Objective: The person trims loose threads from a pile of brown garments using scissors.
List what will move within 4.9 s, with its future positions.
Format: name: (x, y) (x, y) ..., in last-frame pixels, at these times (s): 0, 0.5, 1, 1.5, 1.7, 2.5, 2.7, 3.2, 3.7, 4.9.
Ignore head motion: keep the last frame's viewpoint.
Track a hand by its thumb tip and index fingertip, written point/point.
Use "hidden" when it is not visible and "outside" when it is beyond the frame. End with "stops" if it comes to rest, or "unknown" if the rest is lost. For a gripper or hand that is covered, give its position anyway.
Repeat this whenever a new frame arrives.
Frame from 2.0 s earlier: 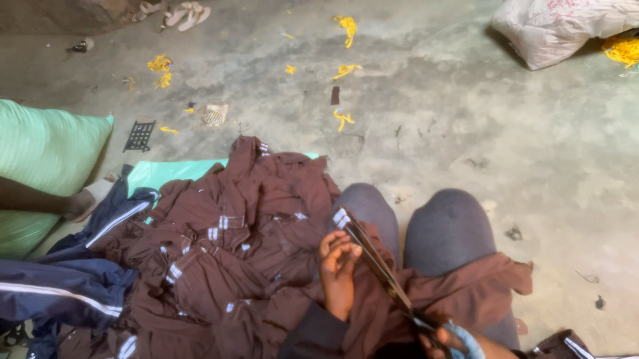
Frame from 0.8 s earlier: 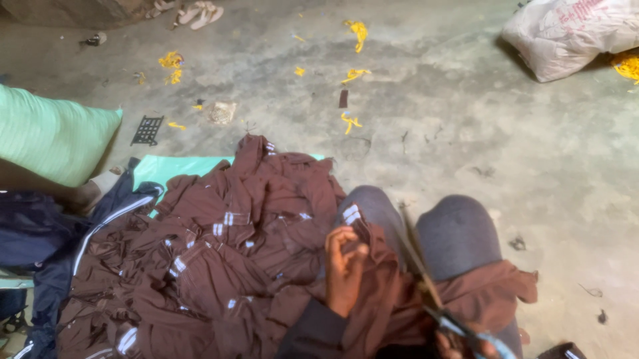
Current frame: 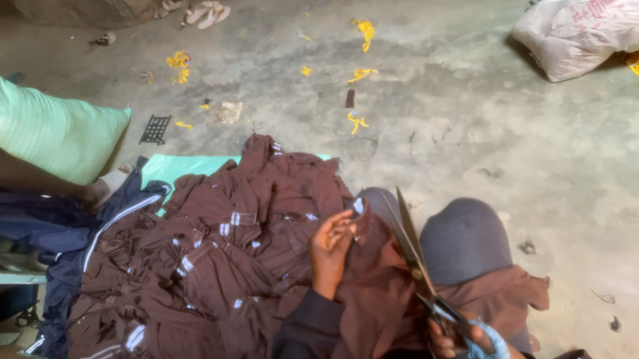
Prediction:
large tailor's scissors: (419, 276) (395, 287) (387, 287) (371, 271) (370, 270) (452, 238) (449, 235) (452, 233) (454, 233) (470, 239)
brown garment with white-striped cuffs: (399, 297) (397, 300) (399, 301) (398, 298) (397, 300) (396, 293) (396, 293) (396, 293) (396, 293) (409, 287)
left hand: (352, 230)/(348, 215) (333, 224)/(336, 223) (332, 225)/(335, 223) (333, 225)/(333, 226) (329, 225)/(330, 226) outside/(428, 355) outside/(430, 352) outside outside (402, 292)/(409, 274)
right hand: (479, 332)/(434, 332) (456, 329)/(424, 336) (446, 322)/(421, 338) (417, 296)/(402, 311) (410, 303)/(406, 314) (490, 279)/(456, 287) (486, 277)/(454, 285) (488, 275)/(456, 284) (488, 274)/(457, 285) (497, 298)/(472, 297)

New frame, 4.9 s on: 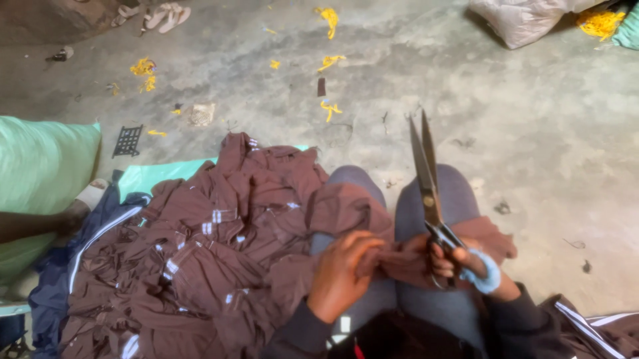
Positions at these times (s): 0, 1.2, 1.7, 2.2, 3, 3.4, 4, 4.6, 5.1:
large tailor's scissors: (430, 202) (412, 206) (421, 206) (418, 204) stops
black keypad mobile phone: hidden hidden hidden hidden (339, 264) (338, 272) (354, 275) (359, 276) (360, 277)
right hand: (458, 252)/(438, 257) (422, 249)/(423, 255) (433, 239)/(439, 246) (431, 240)/(436, 248) (433, 234)/(434, 240) stops

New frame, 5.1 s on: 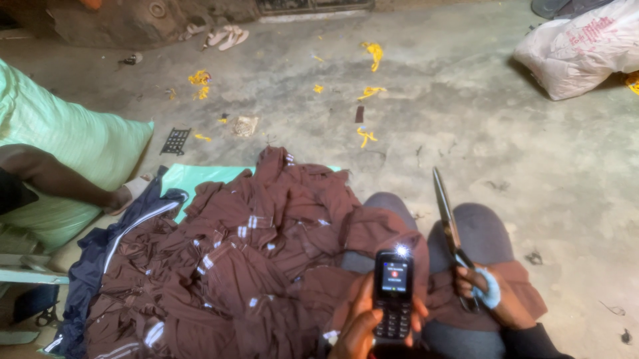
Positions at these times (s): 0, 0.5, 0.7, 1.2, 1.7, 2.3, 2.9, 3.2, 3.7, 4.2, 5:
large tailor's scissors: (449, 232) (450, 232) (450, 231) (450, 232) (450, 232) (450, 233) (450, 233) (451, 231) (449, 231) (518, 247) (465, 222)
brown garment with white-striped cuffs: (417, 266) (417, 266) (417, 266) (417, 266) (417, 266) (417, 266) (417, 266) (417, 266) (417, 266) (409, 256) (412, 257)
black keypad mobile phone: (393, 296) (393, 296) (394, 296) (394, 297) (395, 298) (396, 300) (397, 299) (346, 286) (376, 342) (390, 332) (390, 332)
left hand: (378, 308)/(397, 264) (376, 308)/(397, 264) (378, 310)/(397, 264) (379, 312)/(397, 265) (380, 313)/(398, 264) (382, 314)/(400, 266) (382, 312)/(400, 266) (343, 297)/(349, 276) (378, 349)/(377, 327) (381, 242)/(384, 218) (367, 305)/(366, 274)
right hand: (460, 271)/(460, 276) (461, 270)/(460, 277) (461, 270)/(461, 277) (461, 271)/(460, 276) (461, 270)/(461, 277) (462, 270)/(461, 278) (460, 270)/(461, 278) (461, 270)/(463, 277) (458, 268)/(461, 274) (494, 307)/(493, 299) (474, 267)/(459, 269)

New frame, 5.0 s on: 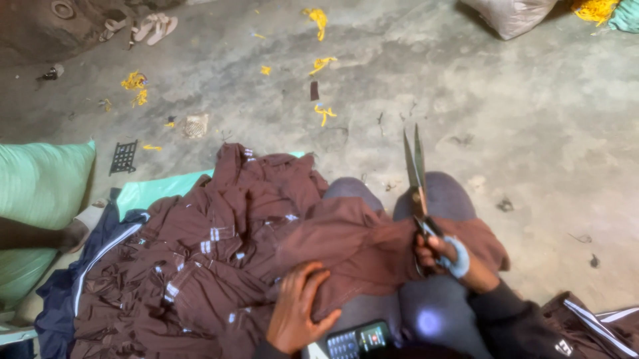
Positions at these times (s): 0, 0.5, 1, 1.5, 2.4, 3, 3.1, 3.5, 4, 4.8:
large tailor's scissors: (418, 199) (482, 196) (407, 214) (410, 206) (421, 200) (420, 205) (420, 204) (433, 197) (604, 140) (493, 201)
brown garment with white-striped cuffs: (364, 251) (375, 266) (376, 253) (374, 247) (387, 252) (378, 252) (378, 252) (378, 243) (392, 193) (352, 209)
left hand: (333, 305)/(325, 276) (336, 248)/(353, 238) (294, 232)/(292, 223) (367, 245)/(355, 219) (358, 226)/(361, 222) (302, 201)/(306, 200) (289, 196)/(292, 192) (363, 267)/(367, 252) (352, 146)/(356, 113) (403, 273)/(401, 242)
right hand: (432, 242)/(420, 246) (499, 267)/(472, 254) (424, 261)/(416, 261) (422, 256)/(413, 254) (426, 250)/(419, 246) (425, 256)/(421, 253) (426, 255)/(421, 253) (441, 247)/(432, 245) (524, 258)/(516, 231) (482, 262)/(470, 252)

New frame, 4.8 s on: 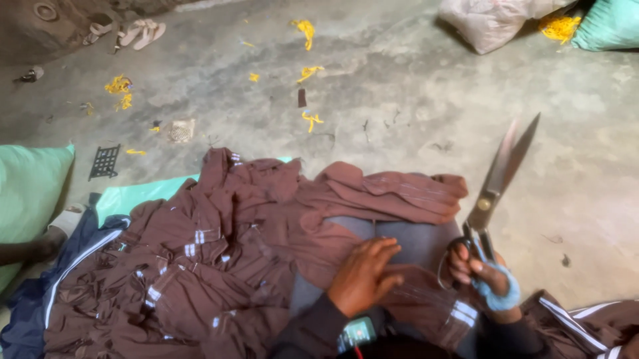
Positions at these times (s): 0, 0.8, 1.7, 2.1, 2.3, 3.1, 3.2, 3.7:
large tailor's scissors: (484, 205) (397, 239) (340, 249) (337, 247) (345, 238) (376, 239) (376, 244) (369, 281)
brown garment with white-striped cuffs: (344, 214) (340, 219) (334, 216) (333, 217) (331, 218) stops
left hand: (398, 280)/(396, 248) (316, 212)/(314, 211) (311, 224)/(310, 220) (311, 226)/(312, 222) (284, 224)/(290, 222) (294, 217)/(300, 219) (285, 219)/(292, 220) (294, 224)/(299, 222)
right hand: (476, 266)/(463, 256) (426, 287)/(417, 291) (375, 267)/(369, 292) (372, 263)/(368, 286) (378, 262)/(374, 279) (418, 261)/(399, 284) (418, 267)/(398, 288) (427, 291)/(407, 318)

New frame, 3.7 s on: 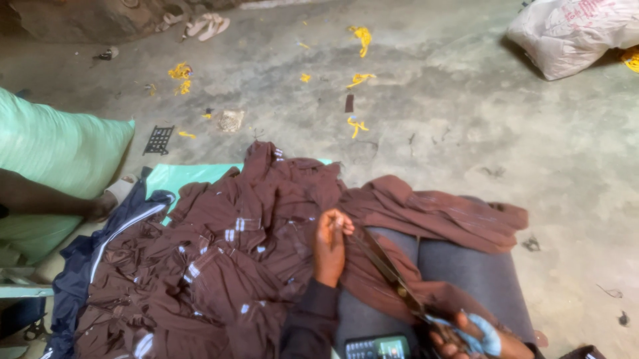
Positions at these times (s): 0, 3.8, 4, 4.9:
large tailor's scissors: (402, 290) (388, 272) (406, 245) (509, 232)
brown garment with white-striped cuffs: (374, 224) (383, 221) (400, 231) (400, 218)
left hand: (339, 219)/(344, 219) (348, 231)/(351, 228) (379, 279)/(378, 284) (474, 223)/(480, 216)
right hand: (464, 312)/(437, 336) (418, 322)/(413, 326) (426, 291)/(425, 297) (514, 283)/(498, 285)

